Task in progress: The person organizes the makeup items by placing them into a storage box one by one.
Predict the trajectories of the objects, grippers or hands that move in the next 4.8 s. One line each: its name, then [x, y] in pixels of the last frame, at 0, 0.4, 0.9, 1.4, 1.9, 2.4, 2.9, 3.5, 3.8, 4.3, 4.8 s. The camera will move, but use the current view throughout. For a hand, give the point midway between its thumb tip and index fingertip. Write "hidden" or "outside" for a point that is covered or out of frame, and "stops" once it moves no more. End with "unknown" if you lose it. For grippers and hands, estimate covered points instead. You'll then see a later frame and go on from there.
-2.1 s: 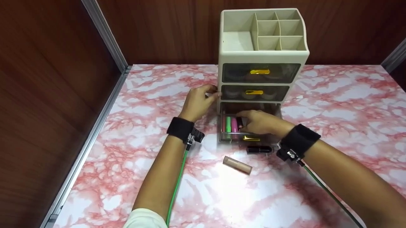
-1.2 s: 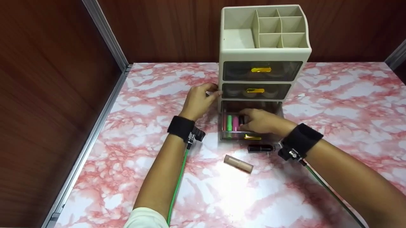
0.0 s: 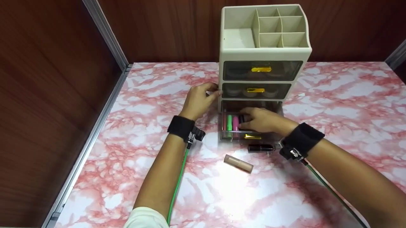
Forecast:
right hand: [242, 117] [244, 116] [248, 115] [255, 121] [263, 133] [268, 136] [270, 140] [270, 145] [269, 147] [268, 149] [262, 155]

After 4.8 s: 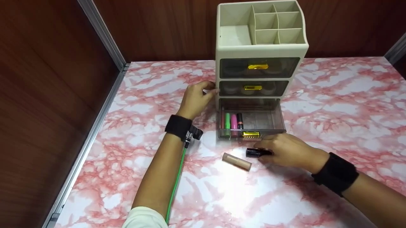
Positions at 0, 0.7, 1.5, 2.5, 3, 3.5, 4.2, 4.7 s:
glossy black lipstick with clear tip: [259, 153] [259, 149] [263, 151] [269, 144] [265, 150] [269, 136] [272, 129] [273, 117]
right hand: [260, 152] [260, 144] [262, 146] [265, 137] [268, 137] [275, 130] [274, 123] [272, 105]

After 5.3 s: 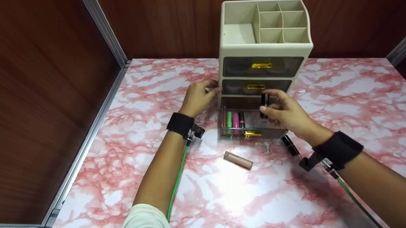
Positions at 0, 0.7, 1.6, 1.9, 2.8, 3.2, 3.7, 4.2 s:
glossy black lipstick with clear tip: [265, 106] [259, 106] [251, 113] [250, 116] [248, 118] stops
right hand: [267, 99] [259, 98] [249, 108] [248, 111] [247, 116] stops

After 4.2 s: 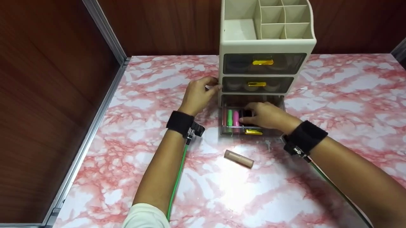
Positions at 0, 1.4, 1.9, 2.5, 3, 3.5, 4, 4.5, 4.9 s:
beige lipstick tube: [239, 159] [239, 159] [239, 159] [239, 159] [239, 159] [239, 159] [235, 157] [234, 159] [233, 165]
right hand: [245, 113] [248, 111] [251, 110] [250, 125] [244, 146] [240, 154] [238, 156] [237, 159] [238, 163]

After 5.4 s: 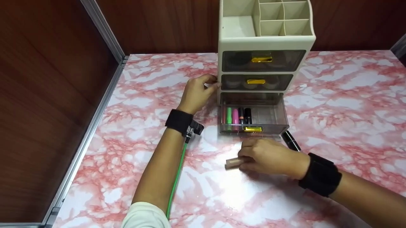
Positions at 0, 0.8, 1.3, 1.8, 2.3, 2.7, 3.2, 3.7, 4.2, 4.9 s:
beige lipstick tube: [237, 163] [242, 155] [245, 153] [242, 148] [246, 143] [250, 137] [256, 125] [263, 112] [262, 106] [260, 104]
right hand: [245, 162] [244, 157] [248, 155] [248, 145] [252, 142] [255, 134] [262, 117] [267, 101] [266, 94] [263, 93]

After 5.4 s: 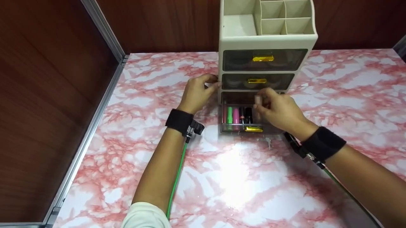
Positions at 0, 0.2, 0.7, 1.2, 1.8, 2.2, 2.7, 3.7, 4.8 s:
right hand: [259, 99] [258, 102] [258, 109] [259, 111] [261, 109] [262, 108] [274, 102] [293, 121] [290, 134]

